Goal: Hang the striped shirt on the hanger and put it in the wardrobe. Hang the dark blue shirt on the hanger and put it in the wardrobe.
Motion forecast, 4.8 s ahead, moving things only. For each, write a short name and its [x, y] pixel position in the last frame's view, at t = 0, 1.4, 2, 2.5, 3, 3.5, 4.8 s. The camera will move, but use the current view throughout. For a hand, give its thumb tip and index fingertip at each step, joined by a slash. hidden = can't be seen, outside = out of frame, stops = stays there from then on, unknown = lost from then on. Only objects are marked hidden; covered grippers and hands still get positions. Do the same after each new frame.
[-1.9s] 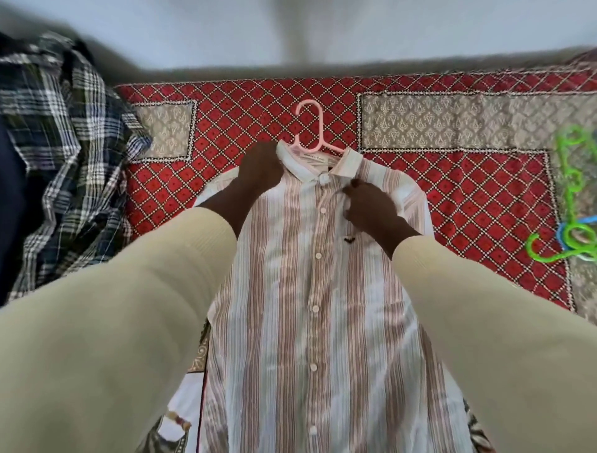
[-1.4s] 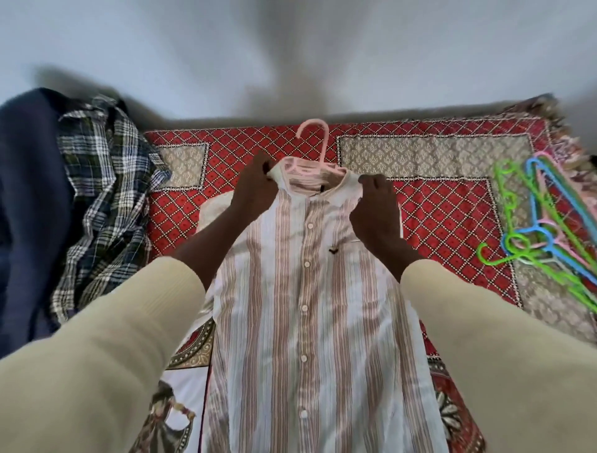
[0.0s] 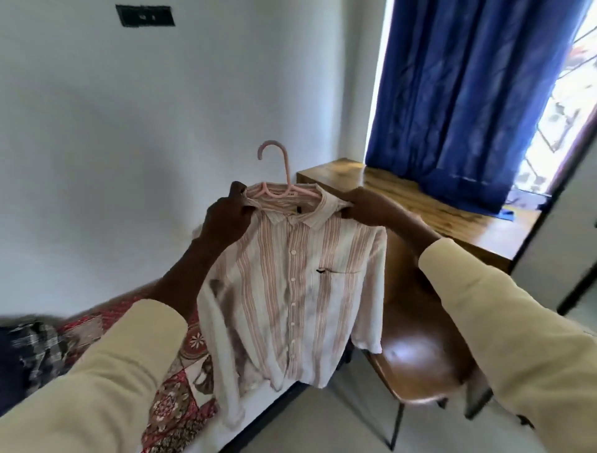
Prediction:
pink and white striped shirt: [294, 285] outside outside outside outside outside hidden
pink plastic hanger: [287, 191] outside outside outside outside outside hidden
left hand: [251, 205]/[241, 194] outside outside outside outside outside outside

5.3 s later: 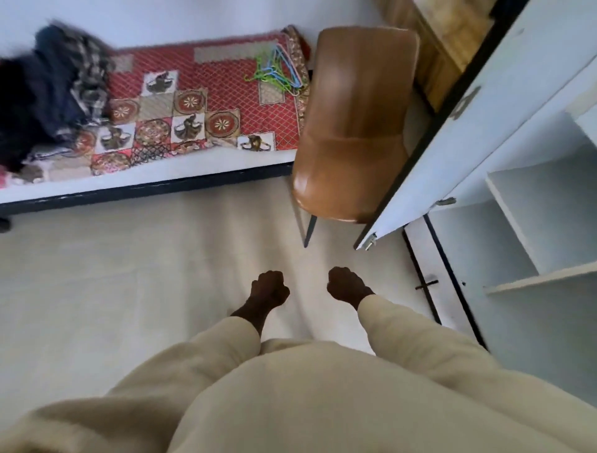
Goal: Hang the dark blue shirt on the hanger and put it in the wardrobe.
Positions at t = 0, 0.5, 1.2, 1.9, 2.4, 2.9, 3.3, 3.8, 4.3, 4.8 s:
dark blue shirt: [51, 93] [51, 93] [51, 93] [51, 93] [58, 84] [55, 77] [46, 72] [17, 49] [65, 40] outside
left hand: [279, 289]/[280, 285] [139, 251]/[140, 247] [68, 144]/[67, 145] [30, 77]/[30, 83] [25, 59]/[28, 64] [25, 63]/[35, 75] [31, 39]/[32, 48] [15, 13]/[26, 18] outside outside
right hand: [333, 284]/[333, 281] [196, 224]/[196, 227] [110, 111]/[113, 116] [58, 56]/[62, 55] [62, 69]/[65, 72] [44, 58]/[48, 57] [36, 48]/[31, 50] outside outside outside

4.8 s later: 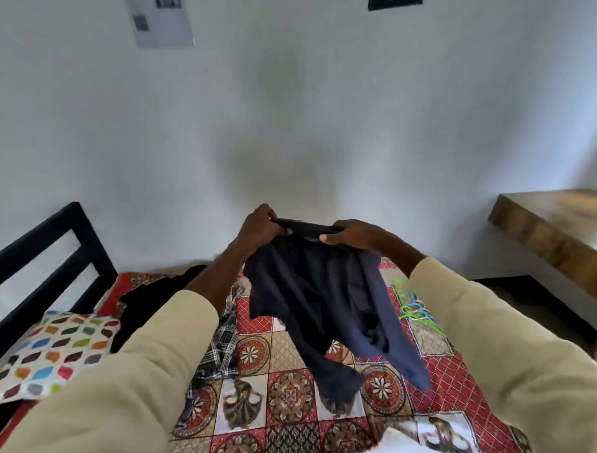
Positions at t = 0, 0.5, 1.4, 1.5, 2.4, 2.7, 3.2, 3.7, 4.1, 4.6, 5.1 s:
dark blue shirt: [326, 294] [323, 302] [313, 311] [315, 305] [322, 332] [324, 321] [336, 315] [340, 308] [331, 321] [353, 353] [325, 373]
left hand: [289, 231]/[277, 221] [287, 214]/[274, 213] [264, 204]/[263, 204] [260, 207]/[256, 204] [289, 273]/[288, 274] [290, 249]/[285, 250] [304, 244]/[311, 224] [304, 243]/[307, 239] [311, 273]/[299, 278] [303, 286]/[299, 296] [290, 291]/[286, 295]
right hand: [320, 244]/[331, 240] [339, 240]/[355, 232] [357, 252]/[362, 250] [365, 239]/[368, 235] [359, 247]/[364, 247] [380, 231]/[379, 231] [377, 244]/[371, 222] [397, 241]/[398, 239] [388, 270]/[391, 272] [379, 280]/[384, 284] [346, 283]/[346, 286]

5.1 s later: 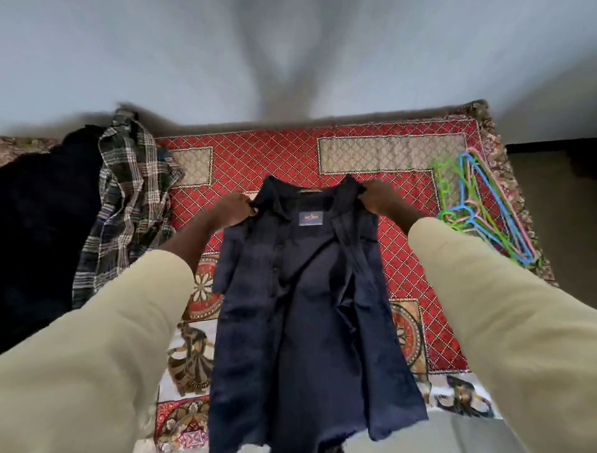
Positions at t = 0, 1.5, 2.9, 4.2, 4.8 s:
dark blue shirt: [312, 318] [308, 289] [306, 298] [300, 266] [300, 266]
green plastic hanger: [455, 217] [455, 217] [455, 217] [455, 217] [467, 222]
left hand: [254, 210]/[247, 213] [224, 393]/[223, 393] [226, 436]/[208, 422] [377, 255]/[374, 241] [431, 231]/[427, 228]
right hand: [364, 195]/[362, 197] [274, 380]/[276, 379] [333, 389]/[336, 380] [442, 257]/[440, 251] [464, 247]/[472, 236]

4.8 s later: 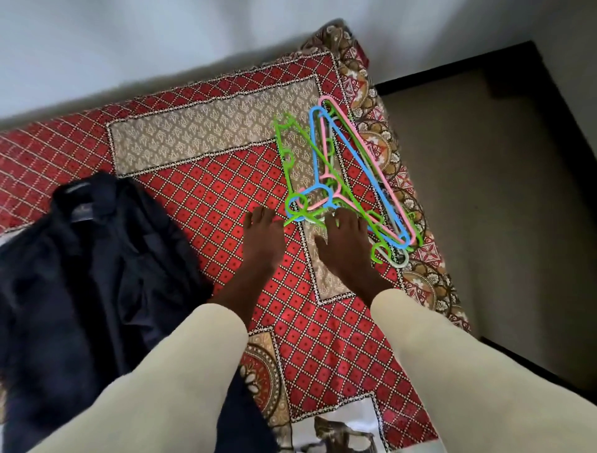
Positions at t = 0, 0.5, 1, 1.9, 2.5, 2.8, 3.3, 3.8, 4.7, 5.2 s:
dark blue shirt: [98, 308] [98, 308] [98, 308] [96, 349] [93, 336] [94, 338] [85, 347] [114, 337] [103, 339] [59, 337]
green plastic hanger: [325, 205] [273, 179] [54, 287] [20, 260] [62, 221] [42, 227] [74, 210] [81, 200] [84, 201] [103, 207]
left hand: [276, 231]/[277, 224] [225, 208]/[216, 200] outside outside [20, 189]/[27, 196] outside/[4, 204] [23, 183]/[32, 199] [83, 249]/[71, 249] outside outside
right hand: [322, 243]/[332, 225] [293, 208]/[283, 188] [62, 261]/[67, 254] [163, 203]/[164, 202] [132, 210]/[144, 199] [145, 182]/[151, 181] [67, 199]/[86, 175] [52, 175]/[65, 177] [63, 179]/[62, 177] [86, 181]/[96, 178]

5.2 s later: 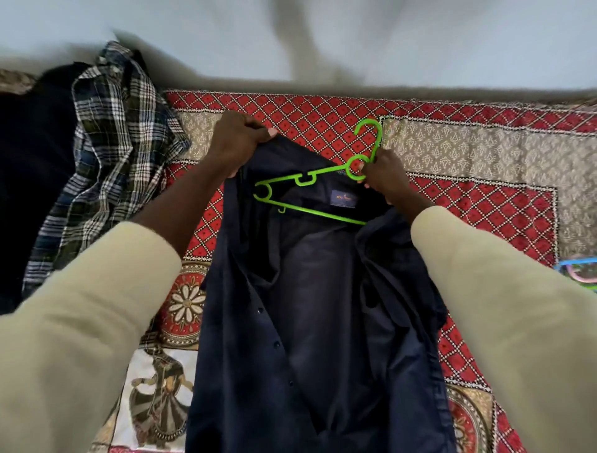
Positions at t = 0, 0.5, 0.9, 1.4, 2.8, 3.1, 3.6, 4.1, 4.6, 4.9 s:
dark blue shirt: [322, 308] [321, 317] [324, 330] [324, 339] [325, 408] [317, 374] [309, 358] [314, 332] [321, 320] [321, 321]
green plastic hanger: [343, 191] [333, 177] stops
left hand: [277, 130]/[268, 136] [313, 232]/[307, 202] [289, 342]/[279, 347] [233, 432]/[236, 406] outside outside [305, 258]/[315, 244] [326, 233]/[330, 212] [326, 231]/[326, 222] [327, 226]/[325, 223]
right hand: [367, 167]/[367, 166] [361, 167]/[363, 156] [362, 345]/[364, 334] [303, 440]/[307, 438] outside outside/[341, 443] [332, 282]/[334, 265] [337, 207]/[355, 218] [358, 235]/[354, 232] [349, 234]/[352, 241]

